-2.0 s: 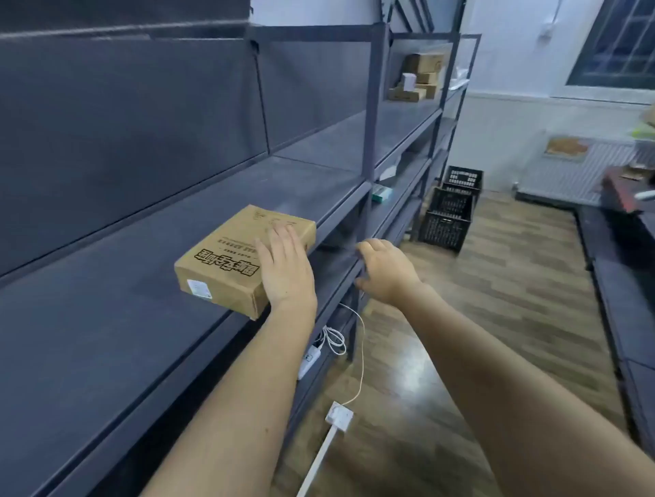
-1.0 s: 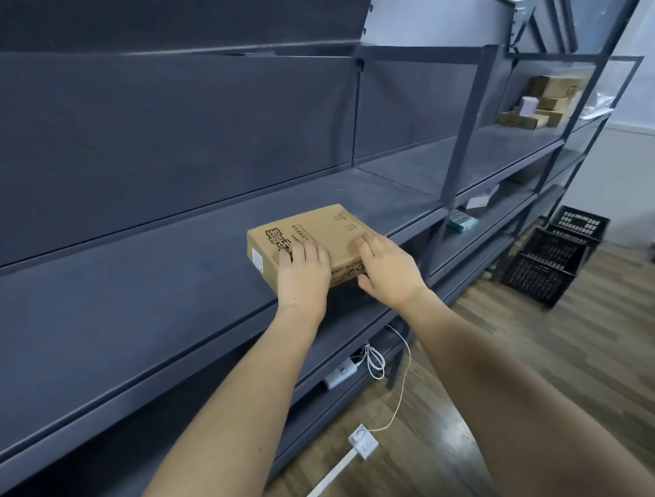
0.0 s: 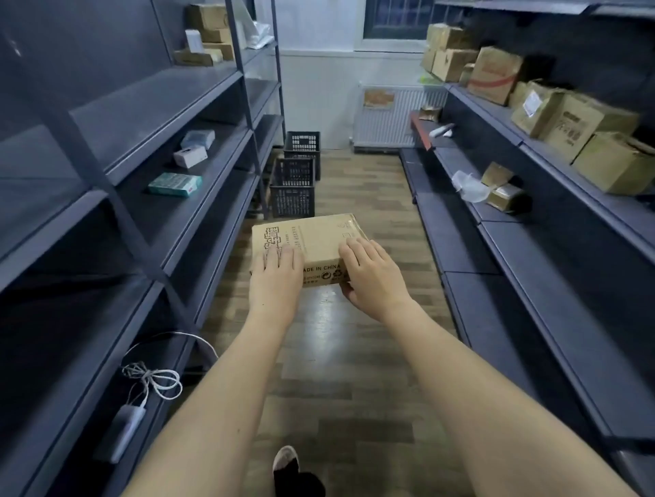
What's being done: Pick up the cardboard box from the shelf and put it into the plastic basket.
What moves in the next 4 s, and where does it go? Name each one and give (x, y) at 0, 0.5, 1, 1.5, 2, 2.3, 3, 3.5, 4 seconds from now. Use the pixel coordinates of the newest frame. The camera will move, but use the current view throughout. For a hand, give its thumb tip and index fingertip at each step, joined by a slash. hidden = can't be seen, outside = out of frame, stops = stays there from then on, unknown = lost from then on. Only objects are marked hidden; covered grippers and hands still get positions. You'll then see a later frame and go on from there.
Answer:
flat printed cardboard box: (309, 249) (340, 196) (348, 162) (349, 135) (344, 118) (348, 114) (355, 98) (334, 88) (310, 88)
left hand: (287, 290)/(291, 250) (314, 231)/(323, 202) (324, 187)/(334, 166) (334, 155)/(339, 139) (332, 130)/(337, 115) (339, 120)/(344, 110) (349, 105)/(350, 96) (331, 100)/(329, 92) (314, 98)/(307, 93)
right hand: (348, 293)/(348, 254) (362, 225)/(365, 207) (364, 188)/(363, 169) (364, 155)/(362, 140) (355, 134)/(354, 122) (357, 129)/(357, 118) (366, 108)/(364, 101) (346, 95)/(342, 89) (319, 89)/(312, 85)

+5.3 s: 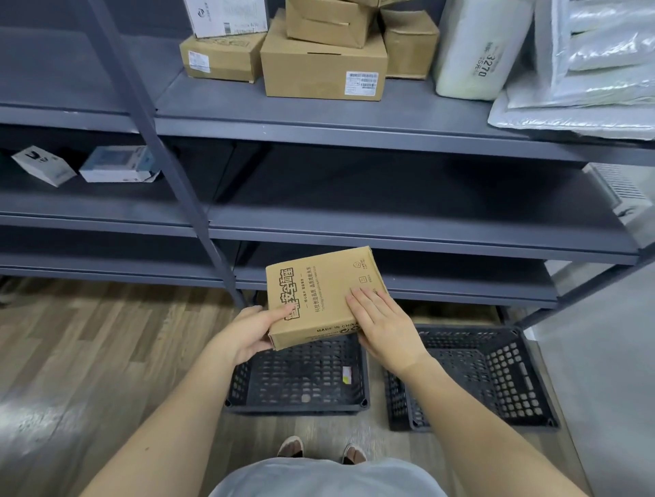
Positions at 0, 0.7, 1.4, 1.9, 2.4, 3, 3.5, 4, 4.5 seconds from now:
flat printed cardboard box: (324, 296) (329, 313) (322, 312) (332, 295) (321, 271) (339, 283) (346, 263) (342, 246) (337, 240)
left hand: (297, 308)/(287, 310) (297, 334)/(286, 291) (306, 333)/(285, 278) (306, 329)/(296, 286) (288, 320)/(281, 279) (282, 316)/(289, 247) (307, 317)/(310, 249) (304, 318)/(307, 258) (301, 320)/(301, 260)
right hand: (364, 340)/(354, 301) (371, 317)/(368, 262) (369, 334)/(359, 300) (363, 336)/(361, 302) (360, 310)/(377, 257) (388, 306)/(385, 253) (382, 290)/(413, 239) (341, 317)/(391, 256) (353, 306)/(409, 257)

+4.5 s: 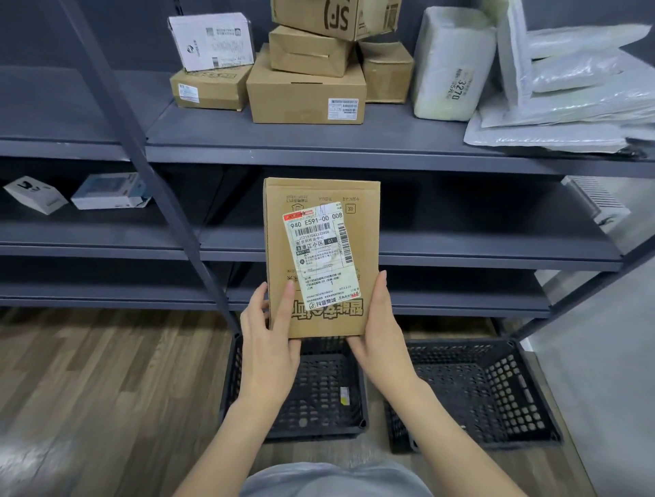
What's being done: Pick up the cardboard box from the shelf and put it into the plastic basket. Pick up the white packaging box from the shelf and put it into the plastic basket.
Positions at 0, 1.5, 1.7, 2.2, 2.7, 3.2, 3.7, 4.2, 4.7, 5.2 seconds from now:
flat printed cardboard box: (322, 257) (233, 351) (256, 362) (273, 380) (266, 381) (267, 380) (268, 380) (268, 380) (257, 372) (257, 372)
left hand: (291, 339)/(287, 278) (218, 428)/(220, 376) (247, 402)/(242, 369) (265, 407)/(265, 383) (253, 404)/(254, 383) (257, 400)/(262, 375) (256, 395)/(259, 390) (254, 395)/(261, 382) (250, 402)/(255, 385) (210, 345)/(208, 334)
right hand: (342, 322)/(392, 271) (249, 401)/(272, 354) (269, 403)/(288, 365) (284, 403)/(290, 376) (275, 403)/(278, 379) (273, 402)/(275, 377) (283, 399)/(278, 390) (288, 396)/(276, 382) (295, 395)/(282, 374) (260, 359)/(252, 327)

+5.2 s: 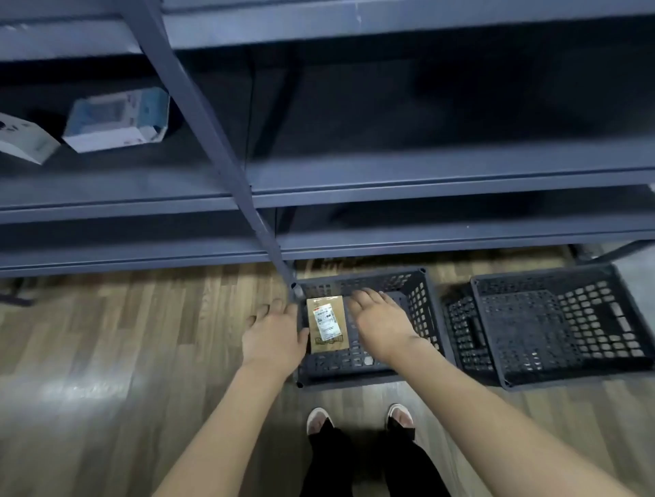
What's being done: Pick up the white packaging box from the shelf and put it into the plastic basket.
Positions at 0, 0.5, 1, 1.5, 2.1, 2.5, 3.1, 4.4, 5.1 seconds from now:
left hand: (306, 322)/(295, 305) (313, 294)/(302, 263) (306, 112)/(281, 78) outside outside outside outside outside outside
right hand: (365, 331)/(346, 291) (353, 314)/(355, 257) (397, 139)/(404, 72) outside outside outside outside outside outside

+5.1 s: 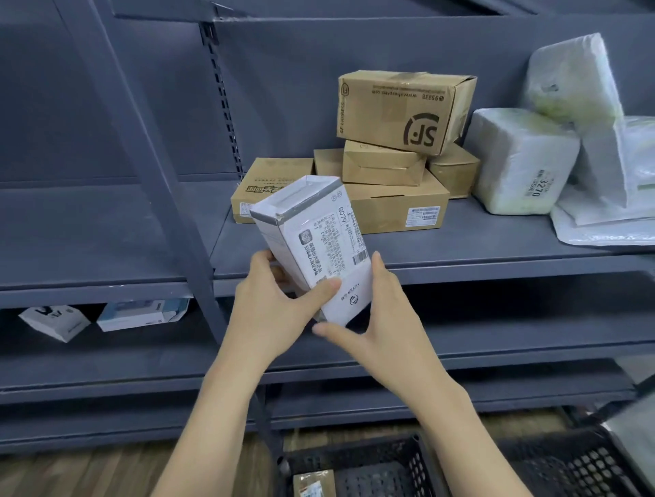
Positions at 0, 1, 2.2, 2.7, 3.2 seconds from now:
white packaging box: (313, 251) (341, 277) (422, 333) (337, 448) outside
left hand: (336, 282)/(293, 253) (310, 316)/(302, 245) (334, 374)/(334, 280) (299, 493)/(278, 410) outside
right hand: (310, 330)/(370, 244) (389, 314)/(386, 248) (457, 342)/(471, 270) (383, 448)/(372, 374) outside/(312, 491)

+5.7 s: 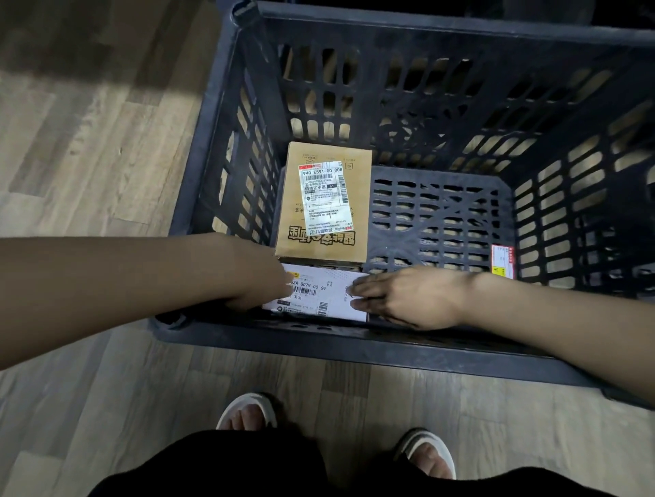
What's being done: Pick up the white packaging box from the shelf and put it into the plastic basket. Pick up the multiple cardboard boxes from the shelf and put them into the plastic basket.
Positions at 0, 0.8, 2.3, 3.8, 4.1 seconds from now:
left hand: (244, 294)/(284, 290) (260, 285)/(290, 279) unknown
right hand: (377, 310)/(345, 299) (381, 291)/(352, 264) unknown

